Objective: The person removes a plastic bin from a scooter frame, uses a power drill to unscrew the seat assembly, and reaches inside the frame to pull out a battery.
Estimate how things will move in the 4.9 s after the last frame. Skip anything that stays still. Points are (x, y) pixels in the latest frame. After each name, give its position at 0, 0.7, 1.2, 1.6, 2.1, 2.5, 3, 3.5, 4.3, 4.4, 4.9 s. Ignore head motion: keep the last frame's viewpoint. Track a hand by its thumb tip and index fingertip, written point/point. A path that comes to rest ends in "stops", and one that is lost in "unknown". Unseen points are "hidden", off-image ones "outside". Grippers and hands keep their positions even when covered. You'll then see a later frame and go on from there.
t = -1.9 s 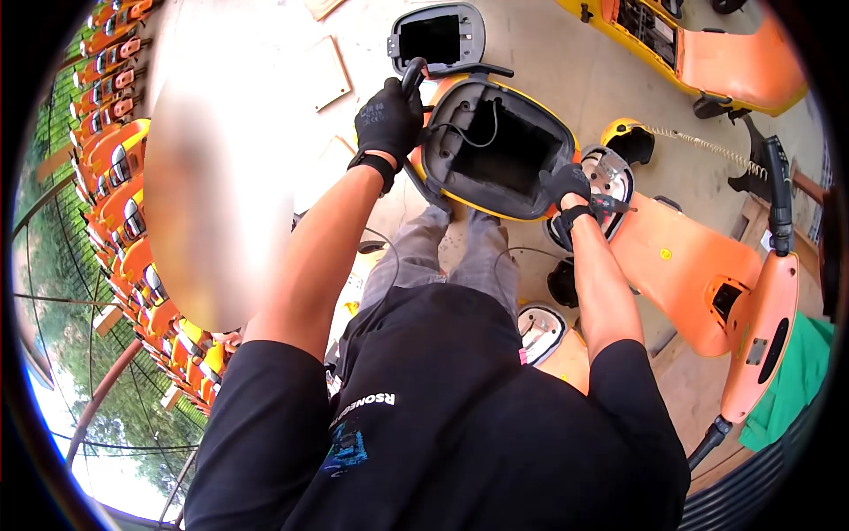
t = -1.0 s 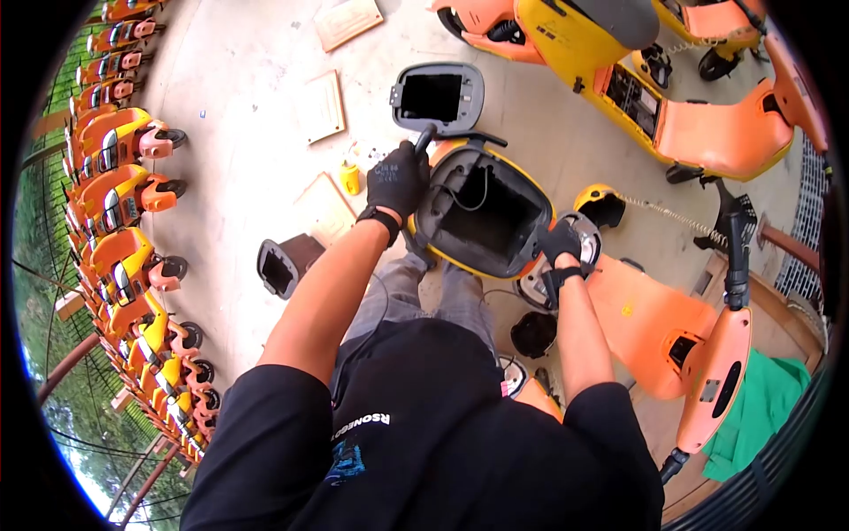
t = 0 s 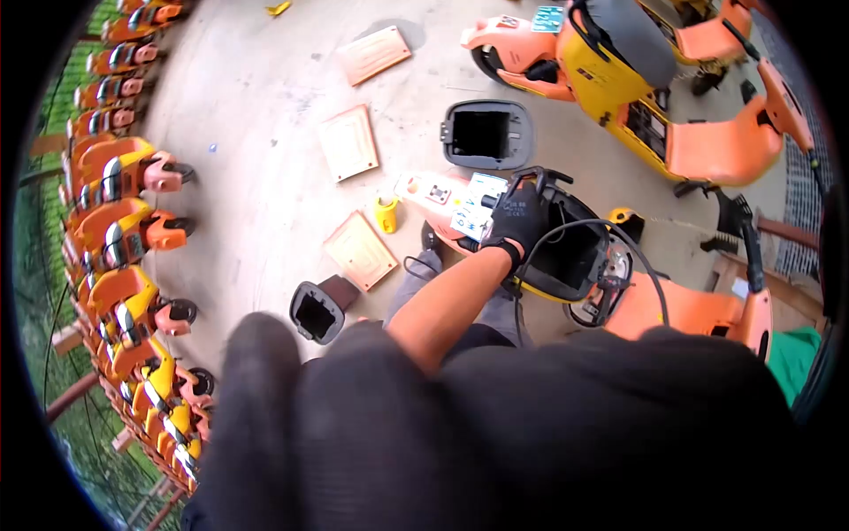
long screwdriver with black handle: hidden hidden hidden hidden hidden hidden hidden hidden hidden (468, 144) (444, 146)
left hand: (540, 199)/(528, 187) (552, 204)/(540, 197) (548, 206)/(536, 199) (548, 197)/(535, 191) (554, 209)/(544, 200) (547, 201)/(540, 186) (423, 171)/(414, 170) (467, 144)/(467, 144) (472, 149)/(470, 149) (464, 152)/(460, 150) (425, 166)/(425, 182)
right hand: (408, 438)/(380, 410) (529, 162)/(538, 149) (481, 178)/(484, 148) (250, 307)/(244, 259) (223, 390)/(207, 345) (381, 341)/(367, 274) (522, 193)/(541, 194) (527, 199)/(533, 203) (530, 213)/(532, 217) (528, 205)/(532, 209) (525, 191)/(532, 197)

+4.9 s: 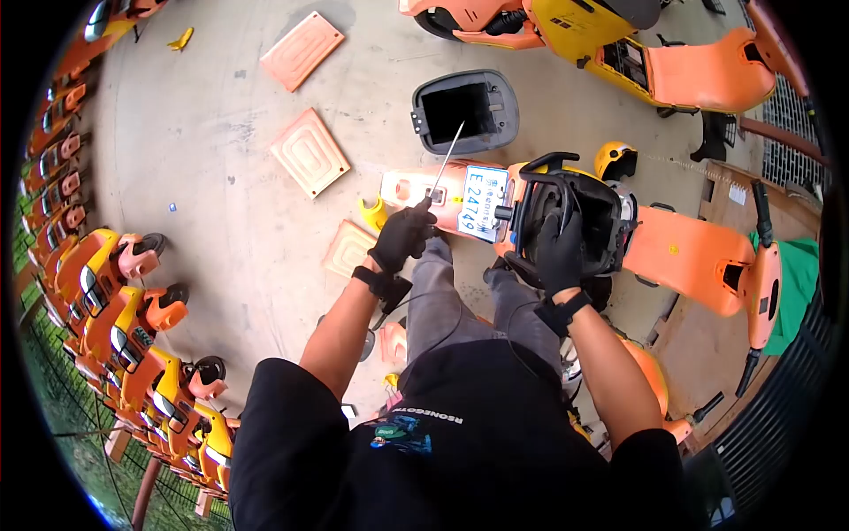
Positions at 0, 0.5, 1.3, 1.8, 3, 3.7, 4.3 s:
long screwdriver with black handle: (442, 170) (545, 222) (627, 259) (624, 257) hidden hidden hidden
left hand: (428, 202)/(432, 217) (547, 301)/(540, 257) (573, 204)/(546, 192) (571, 196)/(551, 192) (568, 196)/(550, 195) (603, 229)/(596, 209) (591, 244)/(577, 245)
right hand: (550, 212)/(555, 211) (559, 234)/(559, 230) (652, 275)/(646, 270) (649, 261)/(644, 258) (570, 246)/(572, 243) (569, 242)/(568, 245) (545, 238)/(542, 237)

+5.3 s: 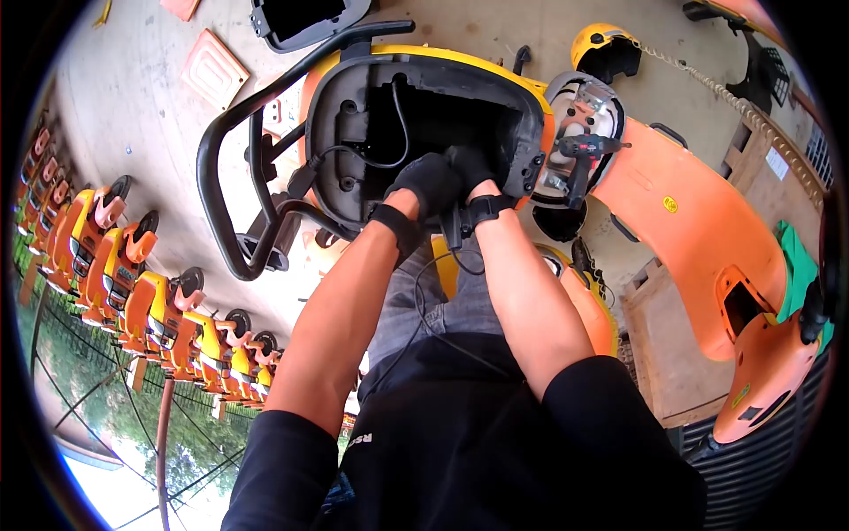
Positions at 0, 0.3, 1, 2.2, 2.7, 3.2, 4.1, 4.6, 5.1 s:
left hand: (456, 172)/(443, 176) (465, 199)/(463, 201) (455, 180)/(450, 181) (429, 168)/(421, 175) (433, 171)/(421, 175) (418, 182)/(417, 181) (421, 183)/(415, 182) (429, 171)/(417, 172) (430, 185)/(424, 183)
right hand: (441, 148)/(442, 150) (438, 153)/(436, 163) (435, 172)/(430, 167) (427, 157)/(420, 150) (414, 137)/(403, 146) (411, 149)/(409, 141) (414, 137)/(412, 129) (412, 145)/(409, 139) (411, 138)/(407, 130)

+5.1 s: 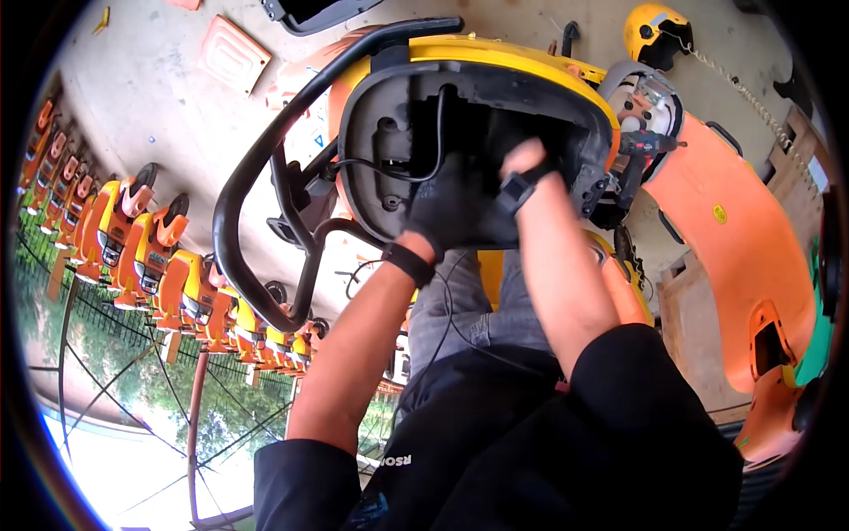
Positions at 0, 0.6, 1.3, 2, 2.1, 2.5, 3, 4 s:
long screwdriver with black handle: hidden (447, 226) (452, 327) (477, 349) (480, 351) (490, 342) (470, 273) hidden
left hand: (484, 196)/(477, 191) (444, 267)/(441, 257) (411, 382)/(413, 357) (427, 401)/(427, 374) (430, 408)/(431, 384) (442, 397)/(444, 369) (460, 361)/(460, 331) (461, 191)/(463, 189)
right hand: (461, 132)/(455, 121) (458, 164)/(445, 173) (524, 266)/(513, 250) (563, 284)/(547, 279) (566, 276)/(555, 272) (575, 276)/(555, 272) (467, 253)/(468, 248) (507, 146)/(511, 130)

